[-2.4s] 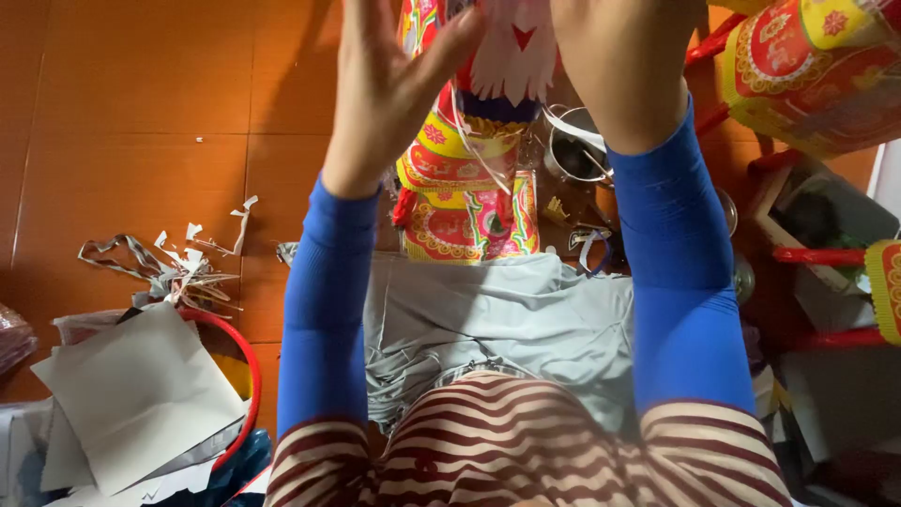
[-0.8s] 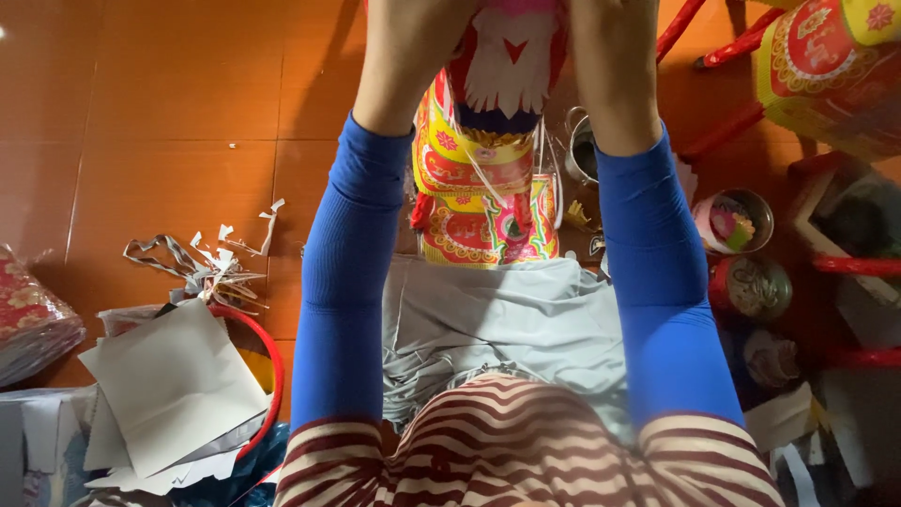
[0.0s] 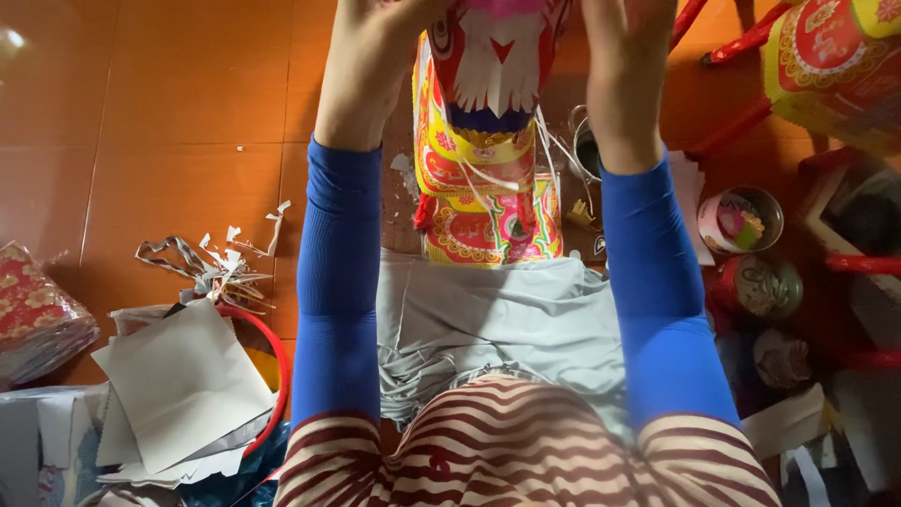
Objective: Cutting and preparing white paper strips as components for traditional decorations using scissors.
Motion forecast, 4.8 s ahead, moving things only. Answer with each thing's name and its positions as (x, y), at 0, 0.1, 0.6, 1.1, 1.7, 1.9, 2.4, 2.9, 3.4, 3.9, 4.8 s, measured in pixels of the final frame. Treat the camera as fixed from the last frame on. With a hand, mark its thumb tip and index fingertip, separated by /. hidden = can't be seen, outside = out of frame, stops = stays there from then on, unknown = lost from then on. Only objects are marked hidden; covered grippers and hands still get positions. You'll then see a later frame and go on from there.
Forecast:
red and yellow paper horse: (479, 101) (472, 97) (472, 97) (505, 83) (323, 82) (258, 81) (218, 55) (231, 53) (219, 35) stops
left hand: outside outside (387, 166)/(384, 159) (435, 215)/(422, 199) (336, 233)/(319, 234) (402, 241)/(401, 242) (407, 256)/(407, 257) (406, 253)/(404, 257) (414, 264)/(409, 256) (409, 241)/(408, 240) (453, 242)/(452, 237)
right hand: (584, 5)/outside (590, 18)/outside (573, 148)/(579, 125) (503, 221)/(502, 198) (385, 187)/(379, 178) (322, 169)/(317, 158) (249, 141)/(256, 134) (246, 146)/(249, 124) (347, 248)/(348, 239) (432, 304)/(427, 289) (475, 360)/(465, 350)

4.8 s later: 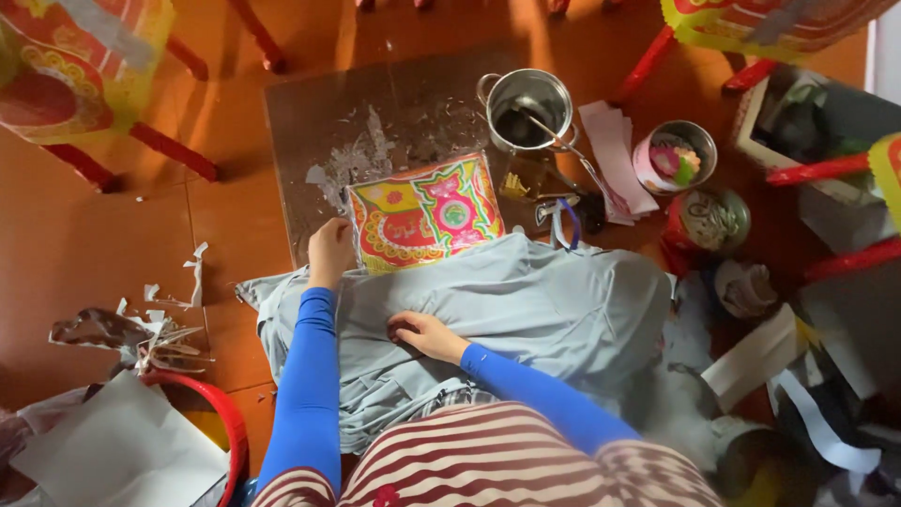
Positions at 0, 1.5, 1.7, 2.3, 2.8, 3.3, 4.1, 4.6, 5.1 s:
plastic packet of colorful printed sheets: (425, 214) (439, 211) (435, 206) (426, 209) (425, 222) (399, 226) (230, 274) (161, 474) (166, 419)
left hand: (350, 228)/(349, 223) (388, 243)/(387, 256) (403, 237)/(406, 227) (371, 245)/(375, 230) (375, 268)/(376, 254) (362, 272)/(364, 250) (232, 341)/(220, 330) (197, 479)/(194, 470) (283, 392)/(287, 392)
right hand: (397, 332)/(386, 325) (505, 226)/(513, 220) (498, 228)/(506, 218) (521, 195)/(507, 191) (497, 222)/(497, 224) (532, 205)/(518, 201) (502, 196)/(494, 196) (507, 204)/(501, 205) (504, 215)/(500, 214)

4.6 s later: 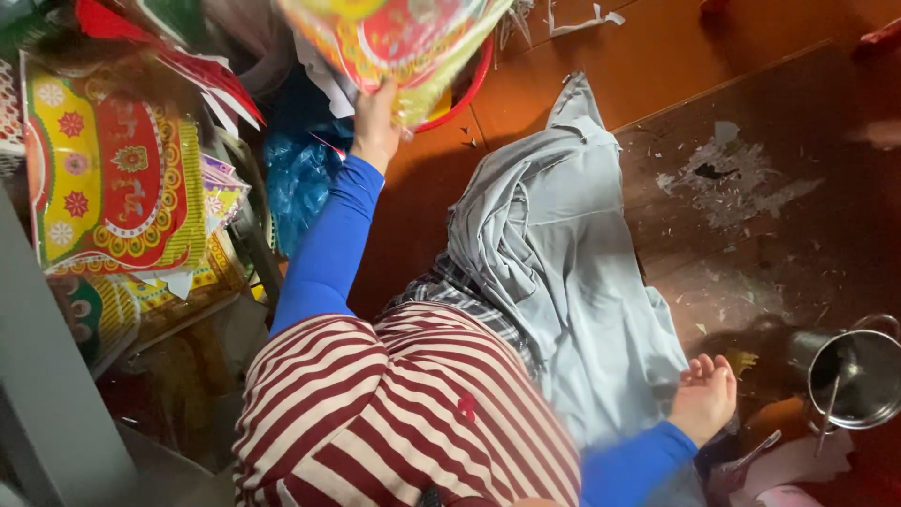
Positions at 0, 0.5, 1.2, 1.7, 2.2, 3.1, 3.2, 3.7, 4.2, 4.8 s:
plastic packet of colorful printed sheets: (394, 35) (743, 192) stops
white paper sheets: hidden hidden outside outside outside (764, 323) (770, 307) (789, 317) (776, 292) (765, 310)
left hand: (392, 73)/(398, 65) (475, 133)/(474, 136) (356, 2)/outside outside outside (738, 228)/(838, 183) (771, 275)/outside (789, 238)/(790, 240) (746, 211)/(755, 212) (725, 240)/(719, 244)
right hand: (726, 368)/(722, 357) (711, 364)/(709, 357) (718, 369)/(711, 363) (700, 361)/(708, 355) (705, 339)/(701, 339) (722, 348)/(747, 319) (719, 351)/(741, 317) (855, 498)/outside (724, 358)/(761, 342) (746, 370)/(769, 363)

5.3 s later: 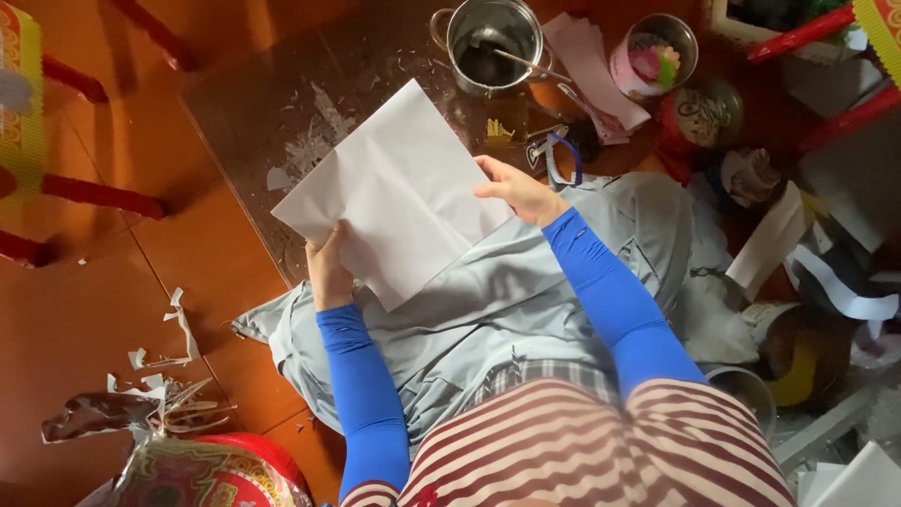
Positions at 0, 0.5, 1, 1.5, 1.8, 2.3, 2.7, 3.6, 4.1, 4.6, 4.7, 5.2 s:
white paper sheets: (394, 194) (381, 186) (367, 168) (374, 138) (365, 161) (372, 160) (375, 159) (368, 168) (381, 180) (382, 192) (382, 194) (386, 200)
left hand: (339, 224)/(339, 217) (330, 225)/(326, 215) (331, 225)/(333, 216) (360, 236)/(361, 233) (360, 239)/(362, 240) (363, 238)/(365, 238) (368, 241)/(359, 232) (364, 243)/(365, 245) (361, 241)/(359, 242) (361, 244)/(358, 246) (361, 244)/(358, 247) (360, 243)/(352, 253)
right hand: (476, 190)/(464, 165) (479, 208)/(462, 182) (411, 207)/(404, 201) (421, 145)/(417, 133) (419, 166)/(420, 126) (392, 240)/(385, 233) (382, 237)/(377, 234) (450, 185)/(447, 184) (446, 186)/(444, 185) (445, 191)/(446, 182) stops

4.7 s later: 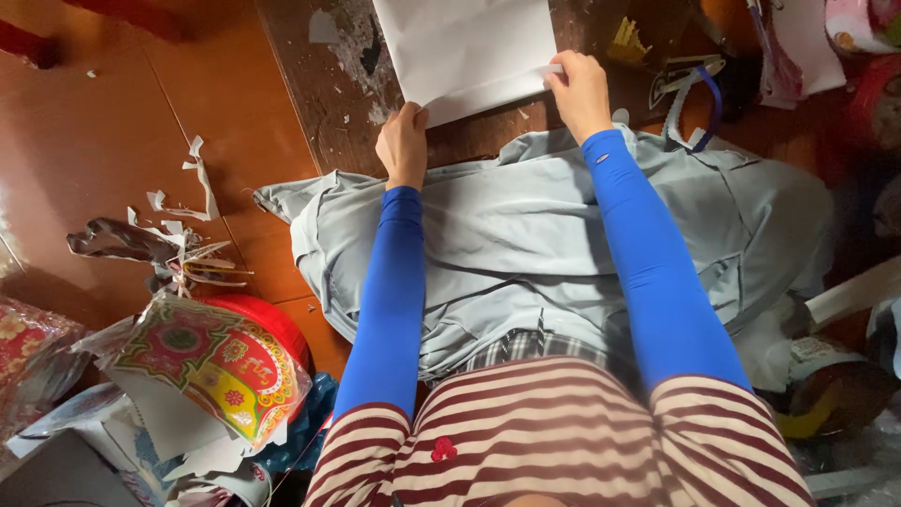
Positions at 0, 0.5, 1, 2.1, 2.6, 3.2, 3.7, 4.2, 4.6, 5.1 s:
white paper sheets: (469, 54) (471, 63) (472, 68) (474, 49) (477, 36) (473, 2) (463, 51) (448, 71) (458, 73) (460, 75)
left hand: (425, 112)/(419, 113) (424, 109)/(410, 119) (431, 122)/(432, 110) (445, 119)/(444, 106) (427, 119)/(421, 112) (420, 105)/(415, 100) (473, 121)/(477, 120) (453, 134)/(457, 124) (462, 138)/(466, 127) (463, 142)/(466, 130)
right hand: (548, 76)/(554, 64) (547, 80)/(559, 55) (546, 83)/(557, 53) (476, 143)/(471, 112) (542, 111)/(542, 75) (530, 83)/(541, 61) (470, 134)/(475, 134) (851, 197)/(851, 194) (814, 173)/(830, 154) (833, 159)/(835, 156)

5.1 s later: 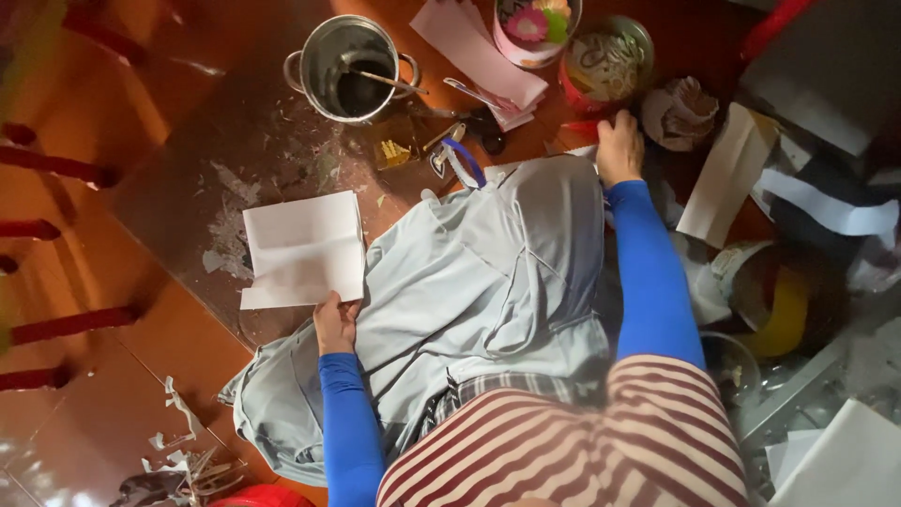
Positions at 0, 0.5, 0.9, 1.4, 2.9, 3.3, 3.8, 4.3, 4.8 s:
white paper sheets: (304, 251) (302, 248) (300, 247) (294, 254) (323, 257) (324, 262) (325, 265) (327, 257) (323, 245)
red-handled scissors: hidden hidden hidden hidden (354, 352) (330, 342) (338, 341) (317, 332) (306, 306)
small red paper piece: (580, 134) (661, 100) (647, 104) (647, 104) hidden hidden hidden hidden hidden
left hand: (337, 291)/(336, 280) (334, 290)/(336, 280) (332, 289)/(334, 280) (330, 293)/(328, 281) (299, 293)/(277, 282) (299, 296)/(272, 284) (298, 294)/(277, 286) (291, 294)/(303, 304) (297, 289)/(310, 300)
right hand: (603, 132)/(604, 129) (661, 110)/(683, 78) (608, 188)/(608, 191) (594, 214)/(593, 196) (348, 347)/(353, 360) (319, 343)/(332, 352) (331, 348)/(347, 356) (309, 335)/(326, 349) (296, 309)/(305, 319)

